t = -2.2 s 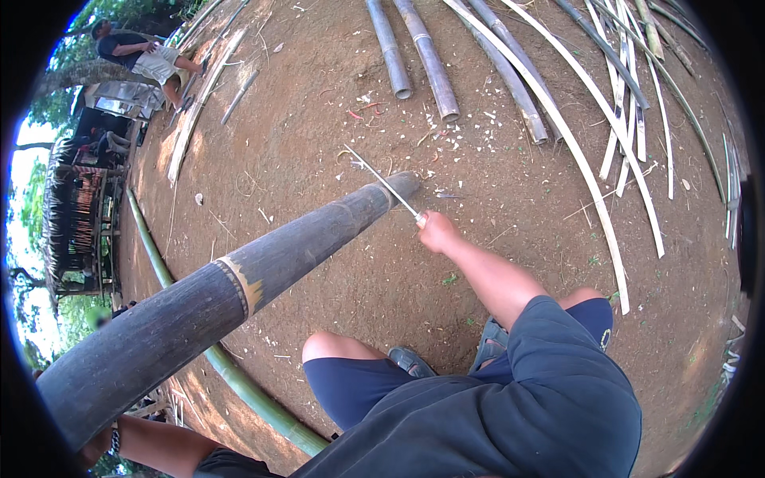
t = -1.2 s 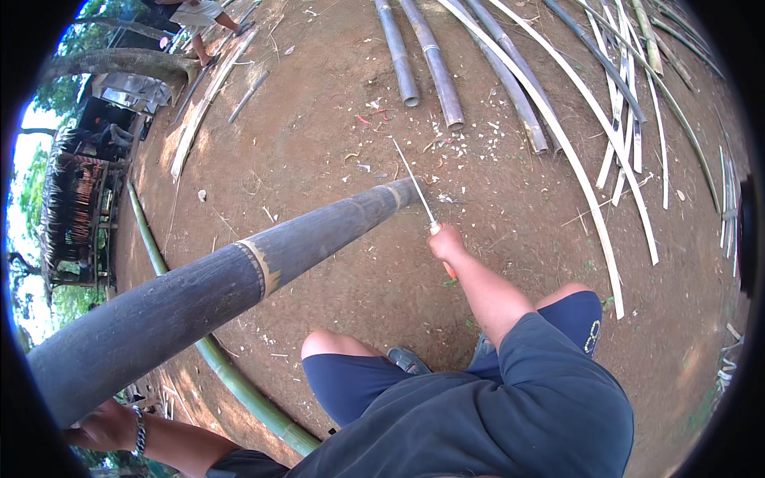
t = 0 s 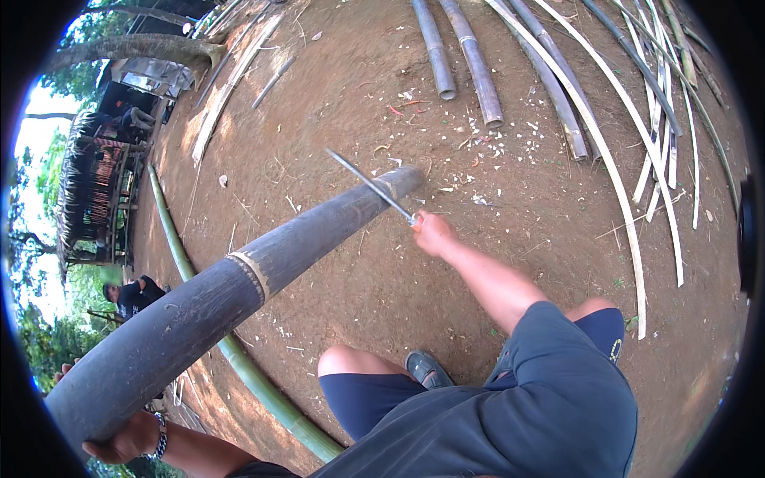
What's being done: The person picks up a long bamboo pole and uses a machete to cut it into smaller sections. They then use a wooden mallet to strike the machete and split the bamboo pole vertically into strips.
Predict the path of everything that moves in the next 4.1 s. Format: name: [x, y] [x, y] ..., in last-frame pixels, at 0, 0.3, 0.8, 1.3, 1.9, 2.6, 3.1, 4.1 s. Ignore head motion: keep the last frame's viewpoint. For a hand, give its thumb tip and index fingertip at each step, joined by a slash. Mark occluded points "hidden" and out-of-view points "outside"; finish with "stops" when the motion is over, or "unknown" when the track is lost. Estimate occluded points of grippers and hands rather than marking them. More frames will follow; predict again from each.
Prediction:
thick dark bamboo pole: [263, 265] [259, 265] [255, 263] [255, 261] [262, 259] [263, 253] [264, 247] [262, 237]
machete with orange handle: [385, 196] [381, 205] [383, 199] [382, 197] [396, 191] [398, 186] [426, 177] [412, 179]
right hand: [422, 228]/[425, 219] [418, 230]/[421, 220] [417, 226]/[420, 217] [416, 229]/[417, 214] [426, 227]/[428, 216] [427, 224]/[428, 211] [446, 212]/[448, 209] [434, 221]/[435, 210]

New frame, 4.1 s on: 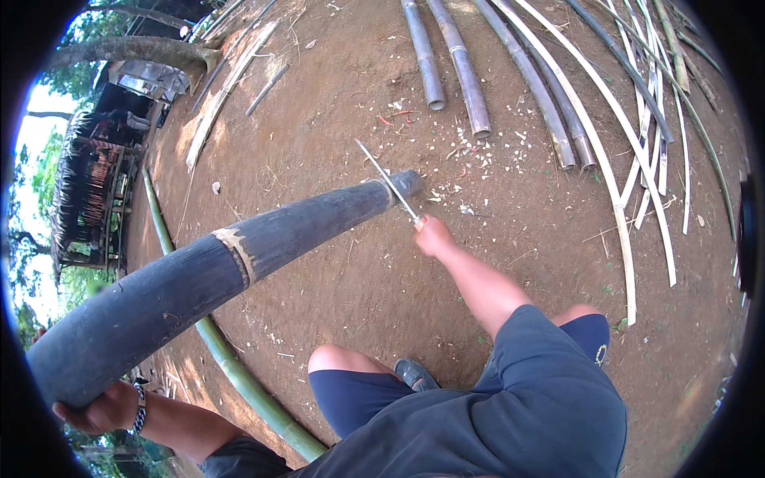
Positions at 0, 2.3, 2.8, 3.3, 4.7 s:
thick dark bamboo pole: [251, 251] hidden [232, 267] [227, 269] hidden
machete with orange handle: [397, 192] [393, 186] [420, 220] [397, 198] [377, 212]
right hand: [419, 232]/[420, 222] [423, 230]/[425, 217] [423, 250]/[430, 246] [415, 239]/[420, 231] [410, 249]/[414, 238]

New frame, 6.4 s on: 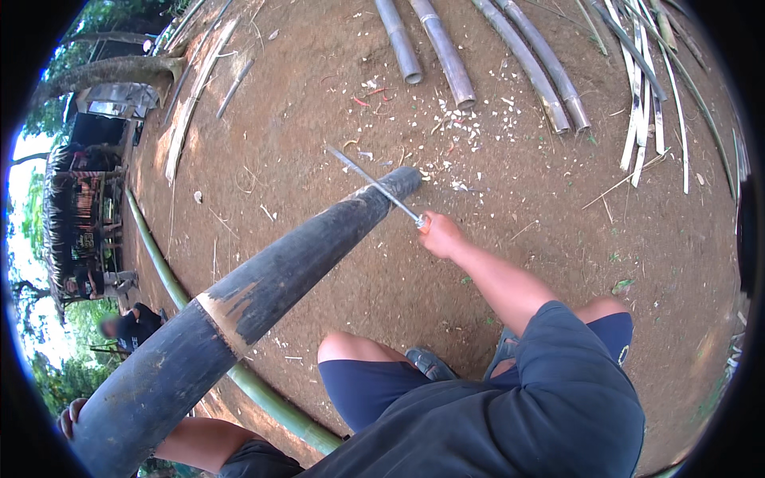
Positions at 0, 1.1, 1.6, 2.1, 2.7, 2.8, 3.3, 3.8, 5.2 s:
thick dark bamboo pole: [245, 305] hidden hidden [269, 325] [58, 323] hidden hidden hidden hidden
machete with orange handle: [390, 196] [399, 194] [403, 197] [404, 191] [458, 211] [488, 207] [638, 230] [556, 307] [284, 393]
right hand: [423, 235]/[425, 223] [432, 234]/[432, 223] [437, 232]/[438, 223] [440, 227]/[441, 215] [460, 252]/[463, 244] [483, 255]/[487, 246] [620, 295]/[625, 282] [503, 342]/[512, 328] [304, 416]/[309, 414]

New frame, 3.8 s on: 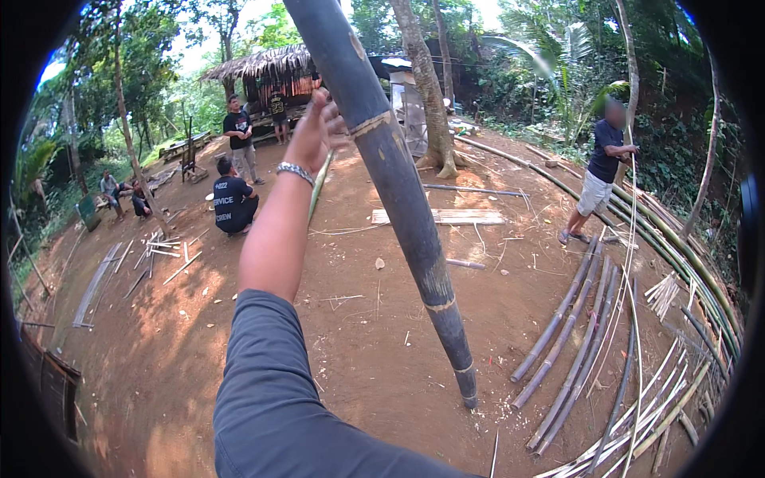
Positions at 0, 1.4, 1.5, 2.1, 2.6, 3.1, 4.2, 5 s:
thick dark bamboo pole: [404, 209] [254, 324] [254, 342] [331, 309] [370, 282] [327, 282] [512, 453] outside
machete with orange handle: [494, 456] [415, 420] [416, 423] [427, 343] [479, 468] [467, 428] outside hidden
left hand: [334, 100]/[348, 96] [79, 158]/[99, 144] [66, 191]/[85, 177] [128, 318]/[136, 291] [290, 261]/[264, 247] [308, 260]/[247, 203] [536, 476]/[528, 427] outside
right hand: [479, 455]/[480, 455] [408, 430]/[411, 431] [408, 433]/[411, 434] [420, 362]/[422, 363] outside [448, 454]/[455, 452] outside unknown

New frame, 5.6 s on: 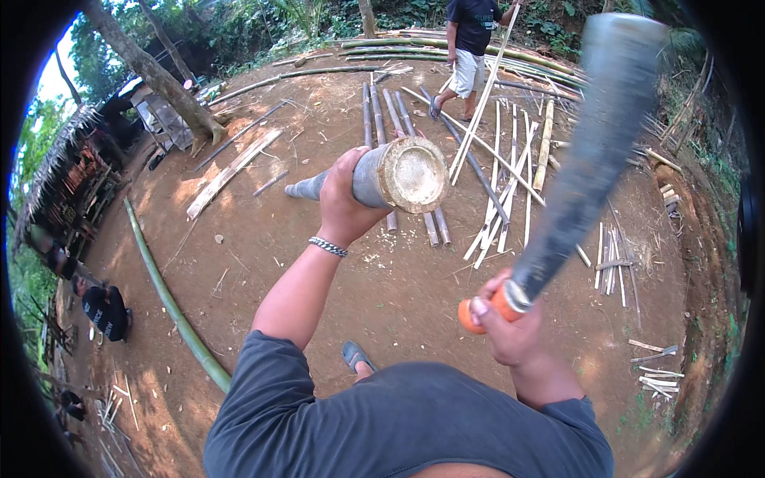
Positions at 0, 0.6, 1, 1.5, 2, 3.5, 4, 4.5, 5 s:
thick dark bamboo pole: [335, 185] [347, 189] [337, 192] [286, 204] [287, 204] [405, 127] [399, 93] [436, 85] [513, 79]
machete with orange handle: [574, 197] [440, 204] [373, 205] [311, 224] [330, 241] [466, 134] [556, 86] [549, 97] [595, 75]
left hand: [396, 199]/[367, 149] [399, 208]/[375, 159] [349, 208]/[318, 171] [311, 214]/[293, 187] [324, 212]/[293, 187] [419, 148]/[389, 104] [476, 95]/[458, 61] [492, 97]/[477, 66] [554, 82]/[543, 57]
right hand: [472, 303]/[485, 288] [443, 319]/[449, 306] [417, 341]/[413, 305] [392, 352]/[380, 307] [420, 344]/[403, 300] [533, 213]/[496, 208] [582, 148]/[556, 147] [579, 139]/[552, 142] [625, 118]/[603, 119]

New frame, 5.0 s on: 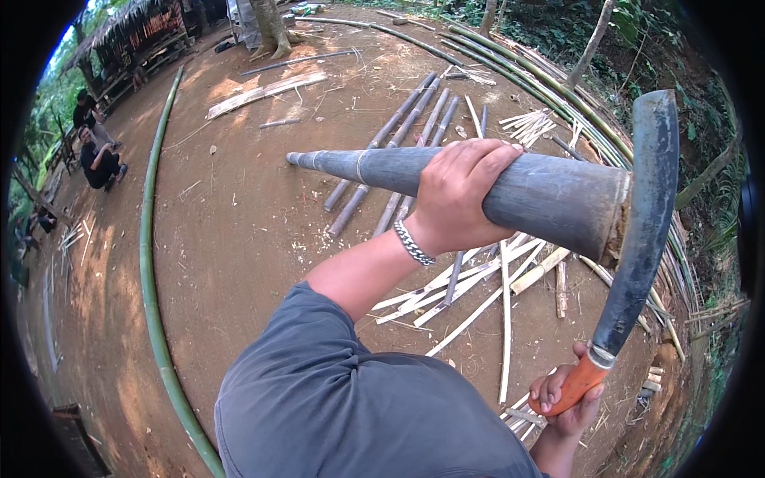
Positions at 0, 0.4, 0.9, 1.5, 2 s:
thick dark bamboo pole: [388, 168] [541, 185] [566, 121] [554, 100] [560, 106]
machete with orange handle: [642, 257] [667, 279] [670, 270] [666, 187] [656, 163]
left hand: [522, 216]/[518, 149] [582, 197]/[595, 140] [580, 142]/[567, 87] [563, 117]/[549, 82] [566, 134]/[548, 101]
right hand: [606, 389]/[578, 343] [671, 340]/[631, 305] [698, 271]/[650, 246] [672, 213]/[645, 219] [657, 201]/[637, 193]

